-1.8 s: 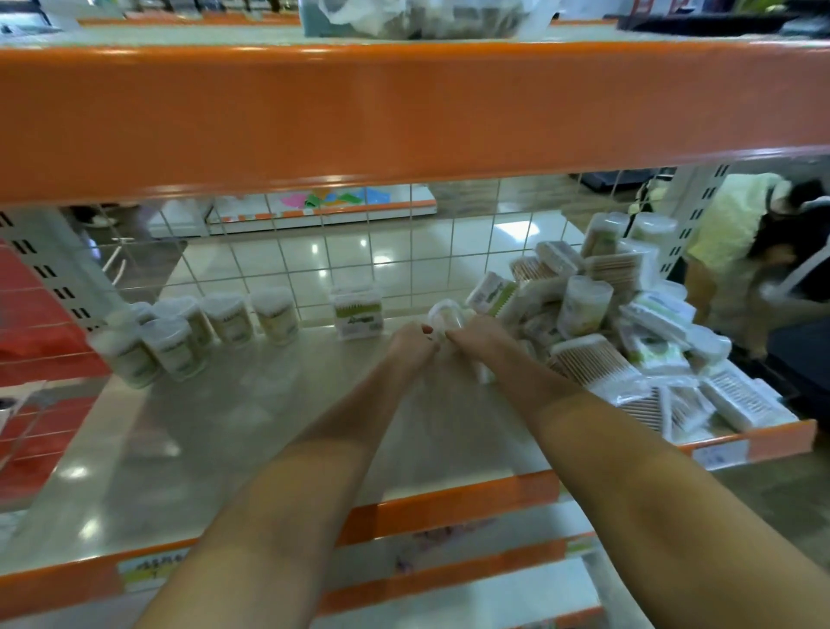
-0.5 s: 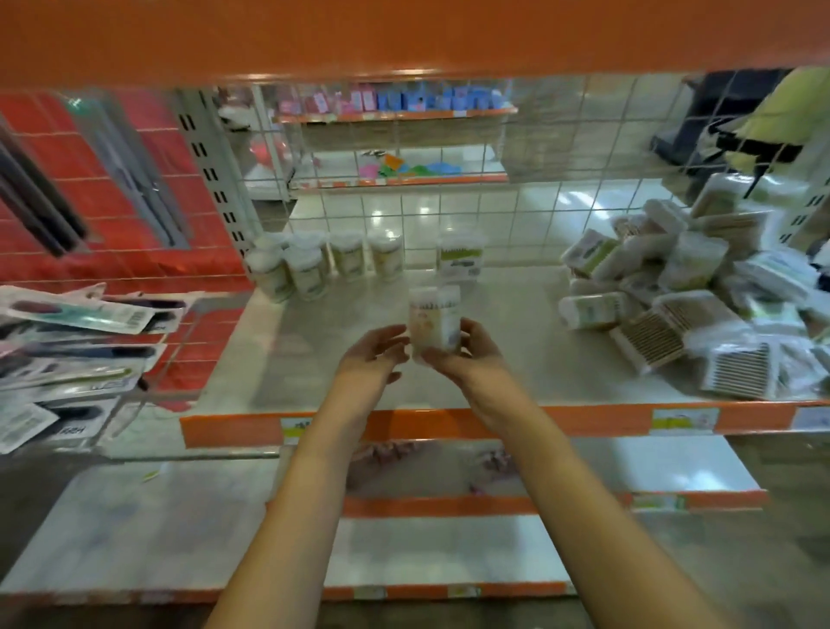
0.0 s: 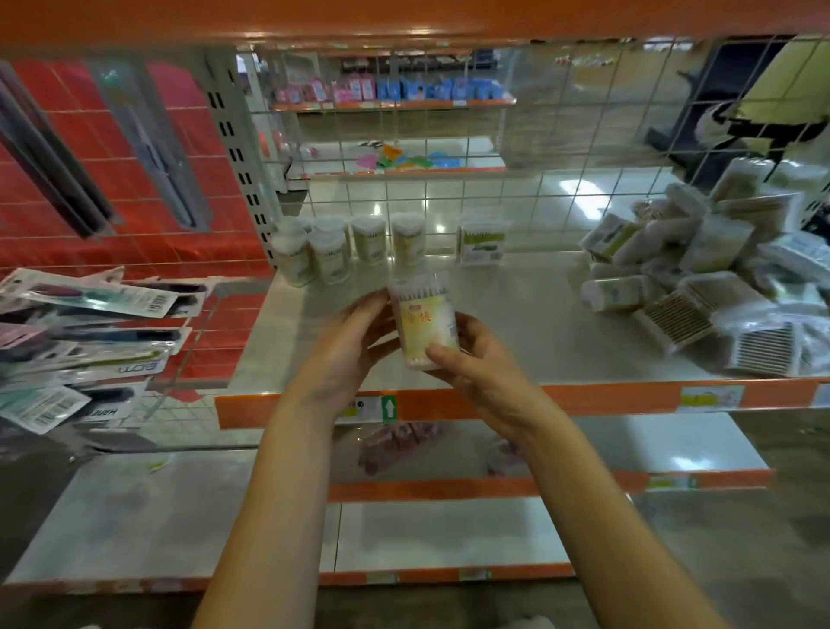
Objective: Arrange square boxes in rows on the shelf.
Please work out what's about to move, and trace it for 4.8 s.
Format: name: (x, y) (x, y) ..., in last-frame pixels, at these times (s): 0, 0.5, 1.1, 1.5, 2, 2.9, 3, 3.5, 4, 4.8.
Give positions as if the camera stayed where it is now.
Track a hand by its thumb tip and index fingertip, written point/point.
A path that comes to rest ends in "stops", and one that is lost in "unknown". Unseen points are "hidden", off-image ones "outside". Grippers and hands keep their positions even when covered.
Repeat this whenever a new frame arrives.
round cotton swab jar: (424, 322) (410, 333) (368, 300) (370, 289) (377, 265) (371, 250) stops
left hand: (385, 292)/(410, 286) (408, 306)/(405, 289) (379, 298)/(365, 270) (376, 288)/(362, 280) (383, 263)/(371, 232) (380, 254)/(359, 219) (379, 254)/(361, 215) (416, 266)/(413, 226) (548, 292)/(550, 258) (621, 309)/(578, 295)
right hand: (414, 356)/(426, 319) (396, 367)/(418, 327) (377, 349)/(399, 314) (391, 329)/(405, 304) (371, 287)/(394, 276) (371, 275)/(388, 267) (370, 275)/(389, 267) (418, 289)/(433, 278) (589, 285)/(592, 276) (636, 266)/(635, 261)

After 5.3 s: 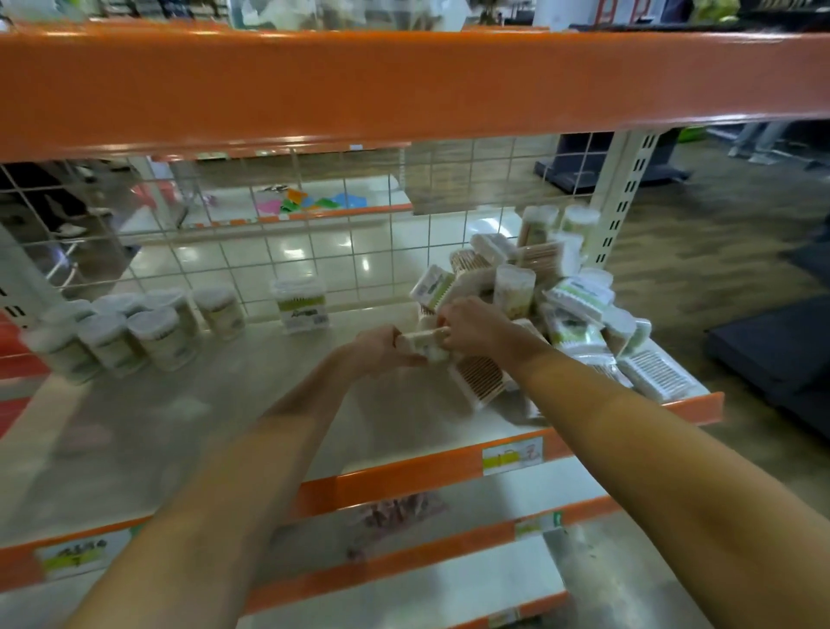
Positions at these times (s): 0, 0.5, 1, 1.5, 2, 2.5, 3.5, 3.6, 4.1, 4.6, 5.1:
round cotton swab jar: (425, 345) (398, 335) (358, 362) (303, 391) (272, 370) (240, 371) (220, 353) (223, 353) (212, 356) (210, 330) (213, 328)
left hand: (425, 360)/(405, 353) (397, 329)/(387, 312) (349, 359)/(354, 322) (280, 370)/(300, 355) (259, 365)/(266, 350) (259, 366)/(253, 335) (229, 380)/(229, 362) (225, 385)/(226, 367) (198, 421)/(194, 394) (190, 417)/(196, 393) (183, 416)/(191, 396)
right hand: (442, 328)/(440, 322) (439, 333)/(437, 328) (390, 388)/(379, 354) (305, 421)/(291, 391) (260, 392)/(263, 366) (227, 393)/(235, 366) (228, 343)/(225, 341) (223, 350)/(230, 341) (194, 366)/(225, 340) (194, 336)/(231, 318) (198, 334)/(238, 317)

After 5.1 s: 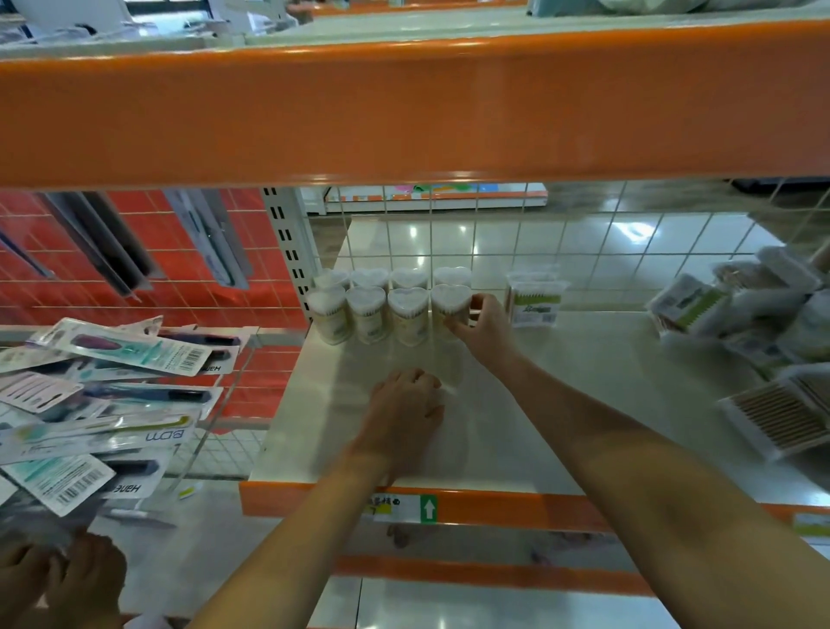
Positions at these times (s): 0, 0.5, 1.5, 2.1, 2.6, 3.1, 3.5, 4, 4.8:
square cotton swab box: (812, 388) (812, 388) hidden (820, 388) outside outside (820, 370) (717, 357) (610, 380)
left hand: (439, 396)/(439, 377) (473, 387)/(472, 367) (728, 400)/(725, 367) (795, 396)/(823, 357) (803, 392)/outside outside outside (760, 356)/(745, 328) (637, 370)/(631, 355)
right hand: (442, 317)/(470, 304) (488, 351)/(500, 330) (781, 384)/(773, 371) outside outside outside outside (817, 406)/(802, 390) (638, 426)/(622, 406)

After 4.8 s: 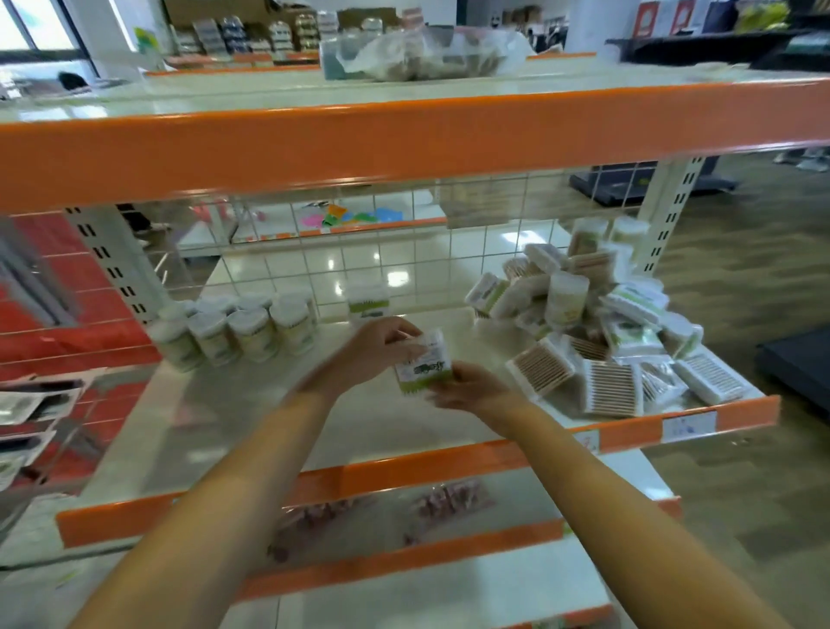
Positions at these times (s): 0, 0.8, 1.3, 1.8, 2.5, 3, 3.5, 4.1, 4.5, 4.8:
square cotton swab box: (421, 362) (382, 402) (375, 389) (379, 360) (375, 316) (371, 309) (364, 304) (365, 314) stops
left hand: (420, 347)/(419, 337) (379, 402)/(371, 408) (374, 394)/(370, 380) (356, 389)/(353, 376) (359, 357)/(351, 343) (366, 325)/(347, 302) (362, 316)/(357, 305) (369, 341)/(365, 338) (435, 353)/(431, 329) (490, 358)/(491, 331)
right hand: (430, 393)/(424, 381) (382, 389)/(384, 388) (397, 401)/(398, 394) (402, 371)/(401, 364) (394, 325)/(396, 318) (381, 326)/(387, 306) (371, 331)/(367, 306) (396, 347)/(413, 319) (471, 357)/(469, 342) (521, 353)/(521, 344)

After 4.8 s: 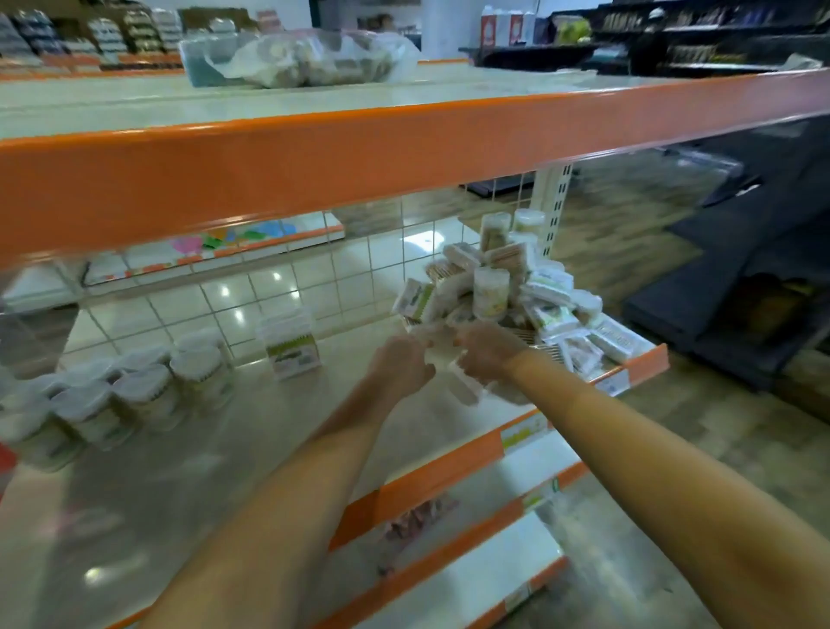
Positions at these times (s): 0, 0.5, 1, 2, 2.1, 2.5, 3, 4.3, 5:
square cotton swab box: (463, 381) (477, 365) (447, 343) (313, 402) (308, 400) (296, 381) (293, 359) stops
left hand: (432, 365)/(426, 337) (449, 375)/(446, 352) (424, 380)/(418, 348) (302, 412)/(298, 391) (298, 410)/(292, 388) (288, 395)/(280, 382) (277, 368)/(263, 363) (412, 350)/(400, 338) (511, 375)/(495, 353)
right hand: (461, 354)/(458, 344) (483, 357)/(471, 337) (458, 333)/(454, 330) (361, 404)/(361, 378) (357, 404)/(357, 383) (332, 390)/(334, 381) (326, 372)/(328, 370) (450, 341)/(441, 335) (565, 359)/(571, 356)

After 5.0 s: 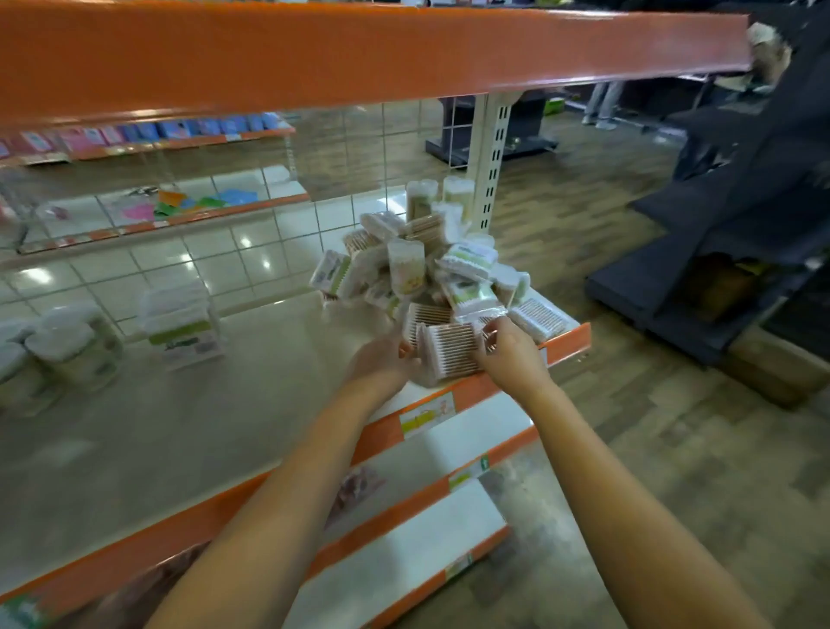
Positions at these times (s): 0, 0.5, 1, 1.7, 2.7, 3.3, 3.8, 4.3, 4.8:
square cotton swab box: (453, 350) (419, 358) (320, 349) (141, 450) (143, 433) (193, 427) (279, 375) (276, 355) (273, 323)
left hand: (420, 356)/(409, 332) (382, 368)/(373, 362) (271, 382)/(267, 375) (115, 441)/(127, 439) (120, 426)/(126, 433) (187, 423)/(178, 406) (269, 377)/(264, 358) (265, 356)/(255, 337) (260, 317)/(247, 304)
right hand: (478, 339)/(487, 336) (428, 354)/(443, 347) (343, 362)/(347, 362) (164, 469)/(171, 462) (178, 448)/(174, 420) (235, 441)/(233, 423) (328, 401)/(325, 383) (324, 371)/(319, 361) (302, 337)/(303, 328)

